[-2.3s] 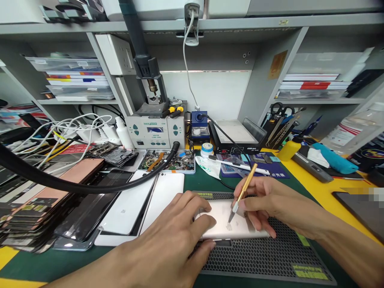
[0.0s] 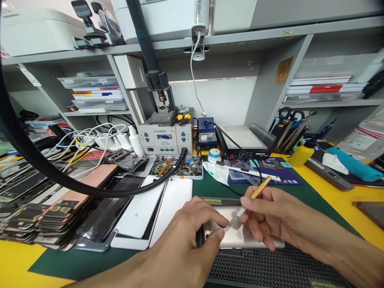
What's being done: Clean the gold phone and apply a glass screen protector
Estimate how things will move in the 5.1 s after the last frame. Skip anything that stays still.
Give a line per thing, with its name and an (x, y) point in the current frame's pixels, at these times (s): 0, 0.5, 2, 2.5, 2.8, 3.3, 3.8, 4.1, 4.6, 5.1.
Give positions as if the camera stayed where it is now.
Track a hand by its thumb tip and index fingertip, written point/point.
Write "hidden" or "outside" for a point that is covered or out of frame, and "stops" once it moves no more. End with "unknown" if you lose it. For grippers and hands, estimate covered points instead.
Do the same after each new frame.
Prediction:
gold-handled craft knife: (251, 199) (253, 200) (239, 211) (266, 186) (260, 200) (253, 201) stops
left hand: (223, 230)/(231, 232) (228, 229)/(232, 236) (238, 232)/(236, 234) (220, 220)/(227, 225) (224, 245)/(229, 232) (225, 249)/(227, 237) stops
right hand: (238, 205)/(246, 215) (242, 199)/(246, 213) (237, 209)/(233, 204) (252, 192)/(251, 191) (241, 209)/(246, 216) (236, 209)/(244, 209) (237, 212)/(244, 208) (238, 216)/(245, 208) (238, 213)/(244, 207) (237, 210)/(245, 208)

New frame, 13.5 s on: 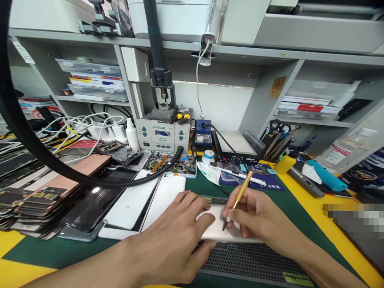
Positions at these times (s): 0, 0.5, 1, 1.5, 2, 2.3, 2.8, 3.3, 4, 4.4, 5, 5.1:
right hand: (224, 210)/(229, 209) (225, 204)/(232, 204) (226, 206)/(233, 205) (226, 206)/(232, 205) (225, 207)/(231, 206) (225, 207)/(231, 206) (225, 206)/(231, 205) (226, 208)/(231, 206) (227, 209)/(231, 208) (226, 206)/(231, 206) (235, 207)/(238, 204) (235, 207)/(238, 204)

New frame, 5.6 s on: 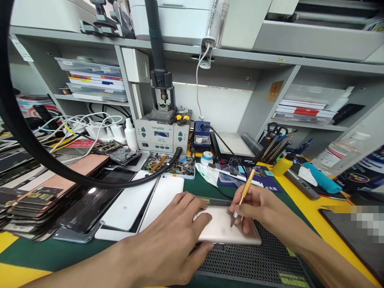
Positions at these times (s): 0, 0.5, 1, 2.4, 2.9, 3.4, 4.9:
right hand: (229, 205)/(236, 203) (230, 204)/(233, 189) (230, 210)/(232, 189) (227, 211)/(232, 194) (227, 209)/(233, 194) (227, 206)/(234, 193) (232, 206)/(238, 192)

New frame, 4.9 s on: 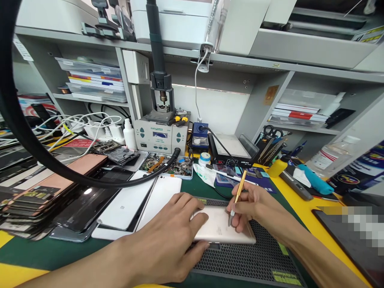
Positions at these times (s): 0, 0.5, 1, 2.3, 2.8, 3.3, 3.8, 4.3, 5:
gold-handled craft knife: (237, 198) (237, 197) (238, 197) (235, 199) (236, 198) (237, 197) (234, 196) (237, 199) (250, 189)
left hand: (205, 242)/(207, 228) (205, 241)/(207, 229) (205, 241)/(206, 228) (205, 243)/(206, 230) (204, 242)/(205, 229) (205, 242)/(207, 229) (208, 236)/(215, 226) (221, 231)/(218, 228) (229, 248)/(233, 233)
right hand: (228, 206)/(234, 192) (229, 207)/(234, 193) (231, 207)/(234, 193) (226, 207)/(232, 194) (226, 206)/(233, 193) (227, 207)/(233, 194) (226, 192)/(230, 192) (226, 195)/(233, 197) (235, 186)/(244, 190)

